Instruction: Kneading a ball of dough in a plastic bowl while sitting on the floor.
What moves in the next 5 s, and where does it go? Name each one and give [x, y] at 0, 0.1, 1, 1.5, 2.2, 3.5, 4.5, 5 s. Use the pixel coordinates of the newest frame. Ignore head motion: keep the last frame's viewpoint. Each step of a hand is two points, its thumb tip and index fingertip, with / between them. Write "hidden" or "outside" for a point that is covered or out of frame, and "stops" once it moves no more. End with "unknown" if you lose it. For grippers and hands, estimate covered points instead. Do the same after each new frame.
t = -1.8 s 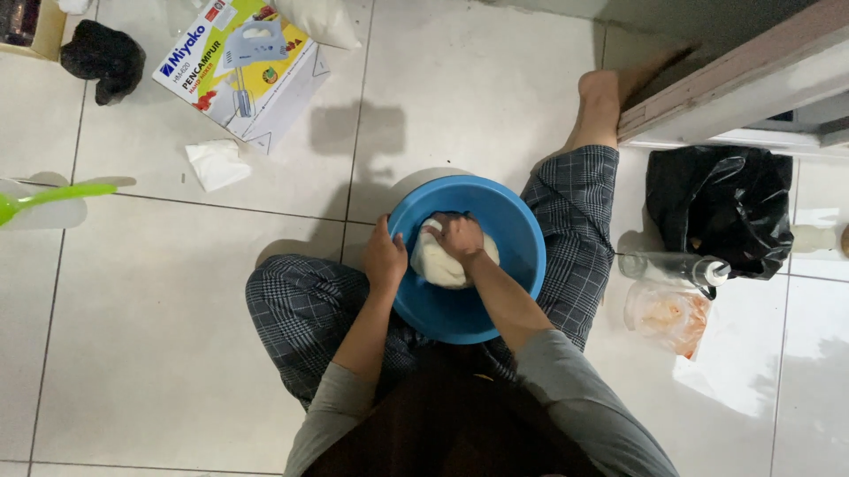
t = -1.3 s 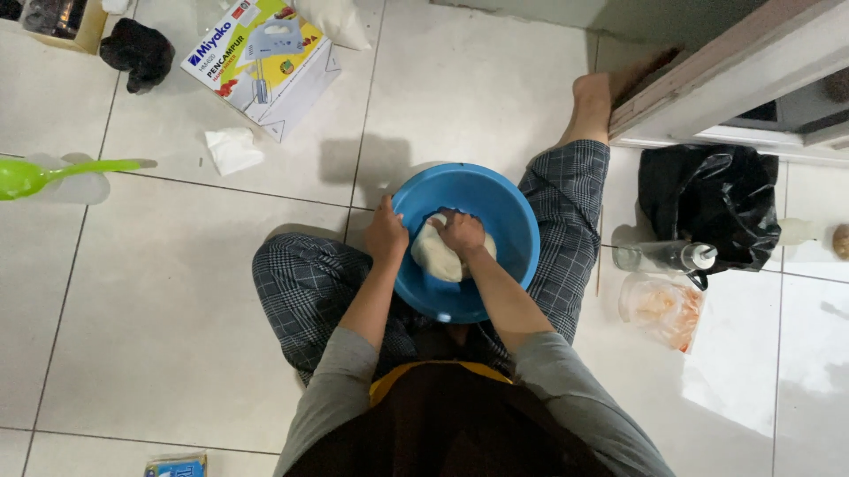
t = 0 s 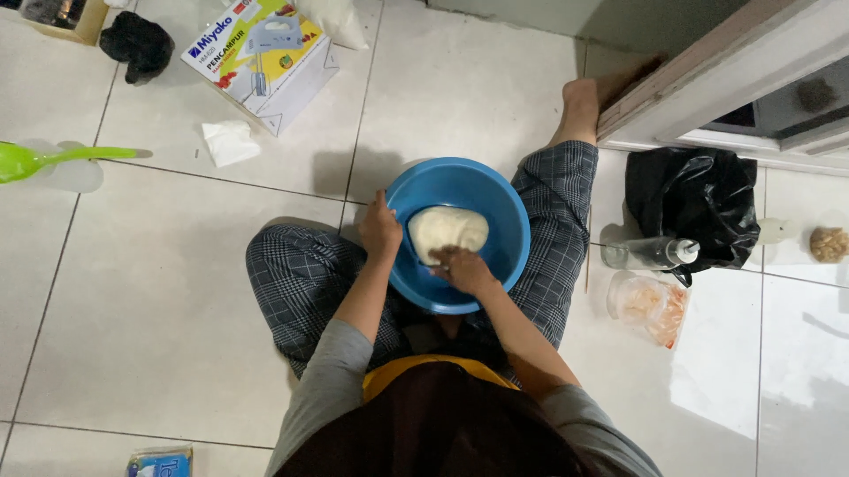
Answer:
ball of white dough: [447, 233] [448, 243] [446, 242] [429, 250] [436, 239] [433, 236] [449, 262] [444, 271]
right hand: [431, 270]/[430, 254] [431, 272]/[435, 266] [475, 197]/[475, 209] [425, 237]/[424, 232] [400, 243]/[408, 225] [419, 203]/[421, 208] [439, 241]/[463, 250] [441, 279]/[439, 261]

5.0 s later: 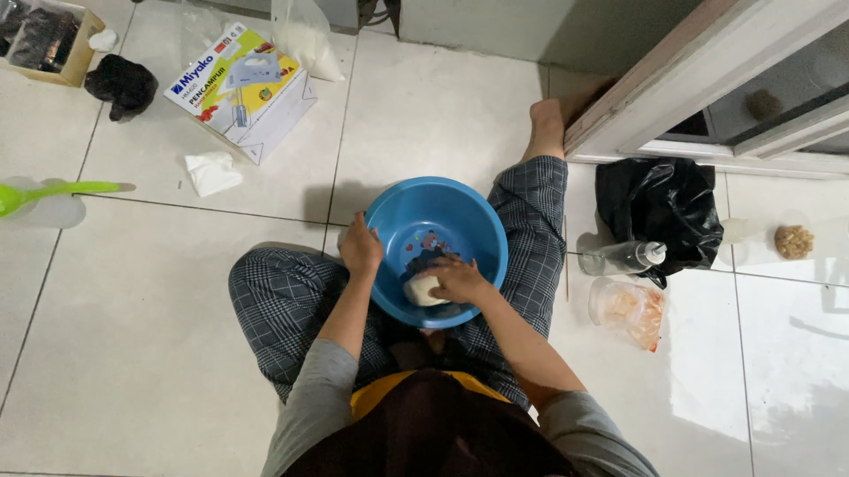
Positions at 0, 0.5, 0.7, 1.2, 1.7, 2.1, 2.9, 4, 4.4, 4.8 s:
ball of white dough: [430, 286] [430, 285] [431, 278] [425, 272] [424, 273] [427, 279] [424, 274] [425, 250] [426, 255] [423, 274]
blue plastic bowl: [432, 252] [435, 256] [438, 260] [436, 269] [435, 273] [436, 269] [432, 246] [436, 251] stops
right hand: [427, 294]/[425, 277] [400, 295]/[408, 269] [397, 288]/[413, 270] [392, 251]/[403, 247] [394, 241]/[404, 241] [400, 244]/[407, 245] [411, 288]/[420, 251] [407, 227]/[417, 218] [409, 238]/[422, 222] [432, 272]/[429, 249]

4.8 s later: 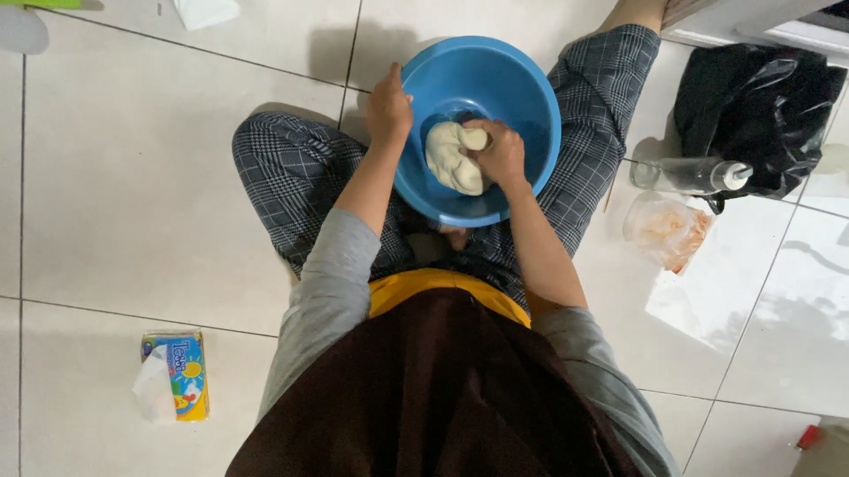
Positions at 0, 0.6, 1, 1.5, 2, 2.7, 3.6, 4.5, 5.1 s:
ball of white dough: [456, 155] [454, 135] [455, 141] [433, 177] [441, 179] [450, 153] [465, 158] [475, 177] [458, 153]
blue plastic bowl: [471, 131] [475, 133] [478, 133] [478, 140] stops
left hand: [404, 97]/[395, 68] [407, 103]/[395, 75] [409, 105]/[399, 81] [409, 111]/[399, 87] [410, 116]/[402, 95] stops
right hand: [467, 154]/[468, 125] [463, 188]/[450, 163] [496, 98]/[489, 108] [428, 192]/[438, 183] [418, 186]/[434, 171] [444, 109]/[449, 116] [427, 175]/[431, 156] [486, 206]/[488, 201] [429, 160]/[445, 154]

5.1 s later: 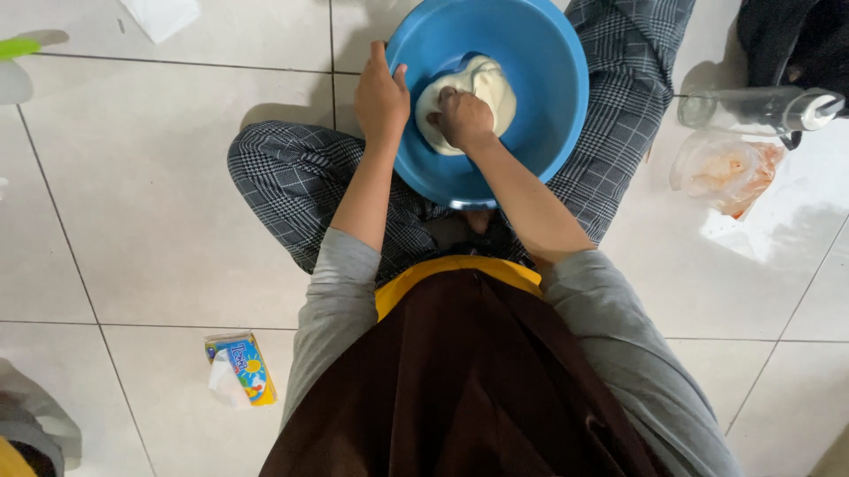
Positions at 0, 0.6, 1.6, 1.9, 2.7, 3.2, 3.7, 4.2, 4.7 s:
ball of white dough: [467, 103] [462, 104] [459, 130] [455, 110] [459, 144] [454, 104] [454, 129] [458, 120] [457, 96]
right hand: [434, 118]/[452, 106] [506, 55]/[505, 56] [415, 138]/[420, 128] [445, 52]/[446, 49] [455, 172]/[447, 127] [427, 73]/[440, 67] [434, 143]/[434, 98] [430, 135]/[438, 101] [430, 60]/[444, 56]

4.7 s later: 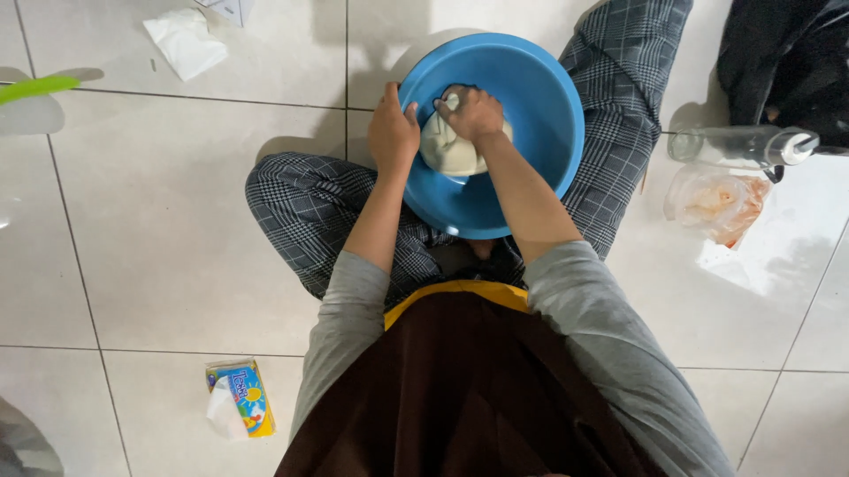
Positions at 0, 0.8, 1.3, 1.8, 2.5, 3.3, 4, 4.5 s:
ball of white dough: [462, 136] [462, 160] [462, 149] [466, 174] [473, 157] [464, 182] [463, 153] [464, 195]
right hand: [437, 105]/[449, 101] [433, 174]/[448, 136] [434, 140]/[442, 109] [464, 186]/[463, 148] [537, 105]/[526, 100] [443, 213]/[447, 192] [454, 107]/[458, 102] [436, 211]/[446, 192]

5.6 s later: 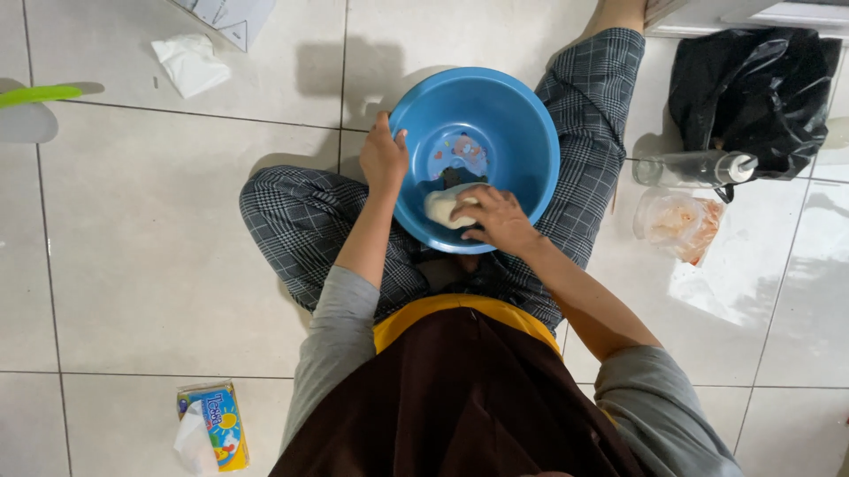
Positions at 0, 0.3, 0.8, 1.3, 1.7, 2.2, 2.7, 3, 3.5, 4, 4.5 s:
ball of white dough: [455, 205] [479, 154] [448, 159] [444, 176] [447, 193] [455, 169] [448, 178] [446, 197] [466, 199] [457, 182] [457, 170]
right hand: [461, 235]/[454, 214] [484, 138]/[497, 121] [408, 168]/[408, 152] [446, 124]/[454, 127] [425, 182]/[429, 158] [450, 177]/[457, 198] [418, 134]/[451, 140] [428, 173]/[434, 177] [422, 222]/[429, 210] [422, 180]/[427, 173] [425, 134]/[431, 138]

